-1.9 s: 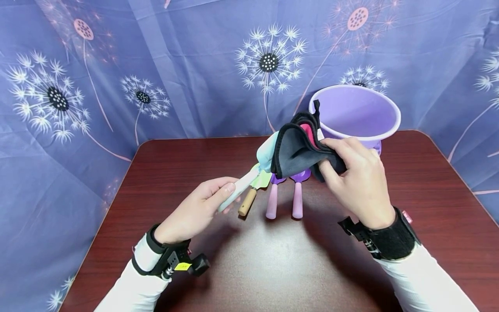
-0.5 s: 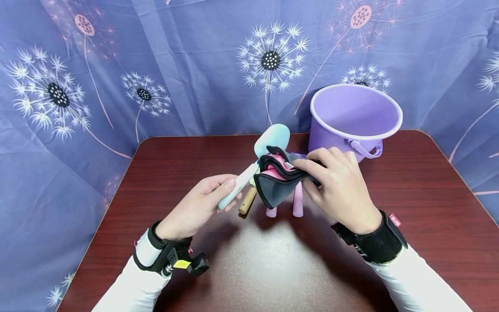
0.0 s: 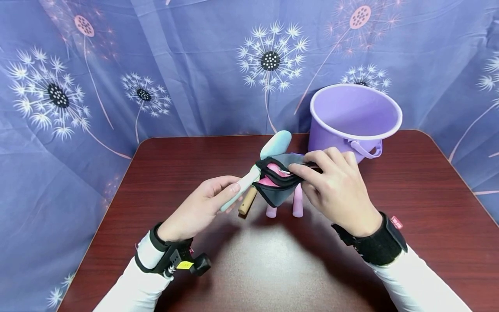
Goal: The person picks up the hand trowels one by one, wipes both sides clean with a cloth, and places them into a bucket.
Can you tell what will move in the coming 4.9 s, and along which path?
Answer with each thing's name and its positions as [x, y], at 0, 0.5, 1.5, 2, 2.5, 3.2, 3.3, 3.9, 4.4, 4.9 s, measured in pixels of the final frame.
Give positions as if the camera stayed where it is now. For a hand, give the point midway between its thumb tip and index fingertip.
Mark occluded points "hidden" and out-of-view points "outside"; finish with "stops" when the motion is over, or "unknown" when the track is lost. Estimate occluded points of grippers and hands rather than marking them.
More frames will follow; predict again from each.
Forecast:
light blue hand trowel: [258, 168] [261, 168] [262, 170] [262, 169] [260, 168] [251, 162] [253, 160] [275, 128] [313, 97] [341, 99]
folded gray and pink cloth: [281, 177] [285, 175] [288, 174] [289, 171] [299, 159] [306, 147] [306, 148] [305, 170] [302, 180] [297, 193]
left hand: [246, 192] [249, 189] [249, 191] [248, 188] [245, 186] [237, 181] [238, 179] [255, 141] [294, 104] [333, 96]
right hand: [302, 170] [300, 169] [301, 169] [310, 162] [321, 151] [328, 151] [327, 155] [327, 175] [322, 185] [316, 197]

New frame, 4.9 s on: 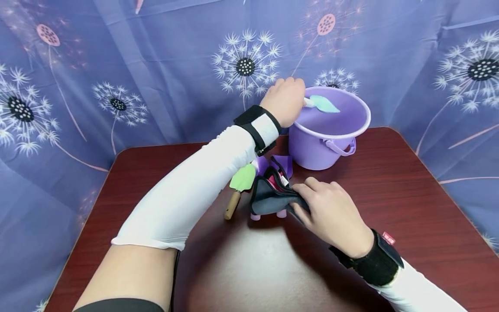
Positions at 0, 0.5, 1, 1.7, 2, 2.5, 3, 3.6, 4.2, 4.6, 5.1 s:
light blue hand trowel: [308, 102] [311, 128] [308, 127] [299, 125] stops
green trowel with wooden handle: [239, 190] [239, 190] [239, 190] [239, 190] [239, 190] [239, 190] [234, 189] [225, 180] [221, 159] [232, 163] [237, 173]
folded gray and pink cloth: [277, 194] [272, 204] [271, 205] [273, 189] [274, 178] [277, 172] [277, 172] [277, 168] [273, 158] [263, 164] [258, 174]
left hand: [305, 99] [311, 118] [313, 115] [277, 99] [247, 130] [229, 192] [232, 200] [221, 191] [212, 170] [220, 171] [228, 176]
right hand: [295, 196] [292, 206] [290, 206] [295, 189] [297, 178] [299, 171] [299, 172] [299, 169] [297, 157] [290, 156] [278, 165]

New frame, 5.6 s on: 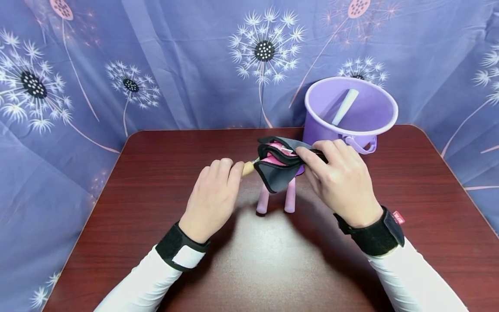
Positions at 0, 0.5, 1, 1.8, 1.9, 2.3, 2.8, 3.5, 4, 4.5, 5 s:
green trowel with wooden handle: [256, 162] [254, 159] [254, 158] [257, 175] [262, 173] [267, 173] [265, 171] [260, 165] [259, 165] [261, 167] [262, 169]
folded gray and pink cloth: [282, 162] [295, 152] [303, 143] [283, 153] [282, 153] [282, 154] [289, 149] [310, 132] [304, 132] [288, 145] [279, 153]
left hand: [239, 169] [240, 167] [241, 168] [249, 175] [249, 176] [252, 183] [251, 179] [247, 175] [246, 174] [249, 177] [249, 178]
right hand: [307, 153] [322, 145] [331, 141] [309, 155] [307, 156] [298, 158] [306, 155] [329, 138] [328, 142] [307, 155] [294, 164]

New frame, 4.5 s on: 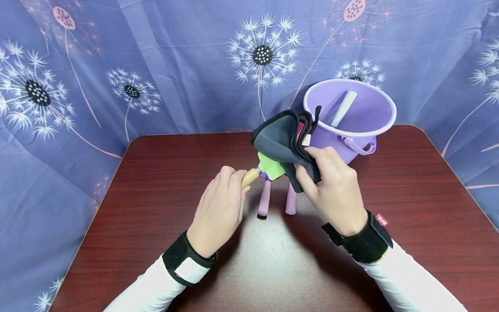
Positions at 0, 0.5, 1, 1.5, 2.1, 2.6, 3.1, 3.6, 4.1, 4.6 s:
green trowel with wooden handle: [260, 169] [261, 171] [255, 173] [247, 177] [254, 165] [255, 167] [258, 169] [261, 174] [268, 183] [270, 185]
folded gray and pink cloth: [286, 146] [277, 155] [272, 160] [271, 159] [288, 147] [302, 136] [306, 133] [298, 139] [281, 151] [272, 157]
left hand: [248, 179] [249, 180] [246, 181] [242, 181] [242, 177] [244, 178] [246, 180] [251, 186] [258, 192] [259, 193]
right hand: [306, 157] [293, 166] [289, 170] [295, 167] [313, 153] [325, 144] [330, 140] [320, 147] [302, 160] [294, 166]

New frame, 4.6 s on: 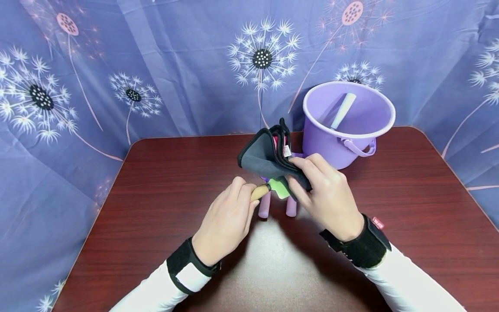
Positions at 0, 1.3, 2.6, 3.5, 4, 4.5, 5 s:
green trowel with wooden handle: [270, 186] [264, 180] [257, 173] [256, 177] [250, 170] [248, 168] [258, 182]
folded gray and pink cloth: [272, 159] [293, 146] [288, 143] [271, 166] [277, 167] [290, 145] [269, 159]
left hand: [259, 195] [253, 191] [246, 185] [247, 187] [242, 181] [241, 182] [247, 195]
right hand: [293, 168] [312, 155] [311, 155] [284, 176] [289, 175] [306, 158] [297, 168]

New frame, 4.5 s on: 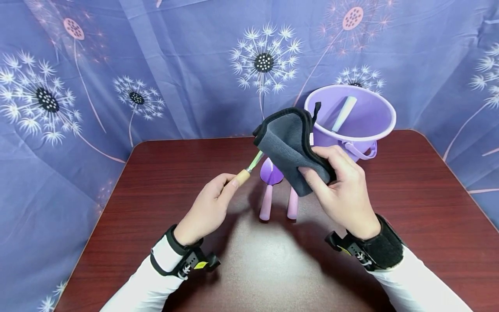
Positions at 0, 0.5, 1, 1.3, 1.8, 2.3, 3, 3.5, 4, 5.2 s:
green trowel with wooden handle: [249, 170] [259, 184] [268, 189] [269, 189] [270, 187] [270, 186] [268, 183] [260, 182] [256, 181] [265, 180]
folded gray and pink cloth: [292, 147] [270, 161] [279, 156] [292, 144] [307, 136] [306, 135] [287, 148] [273, 156] [265, 158] [297, 139]
left hand: [243, 183] [248, 197] [255, 209] [260, 206] [258, 206] [258, 207] [258, 204] [249, 205] [250, 197] [258, 196]
right hand: [308, 160] [299, 170] [307, 162] [317, 153] [328, 146] [327, 148] [306, 163] [292, 169] [285, 172] [319, 148]

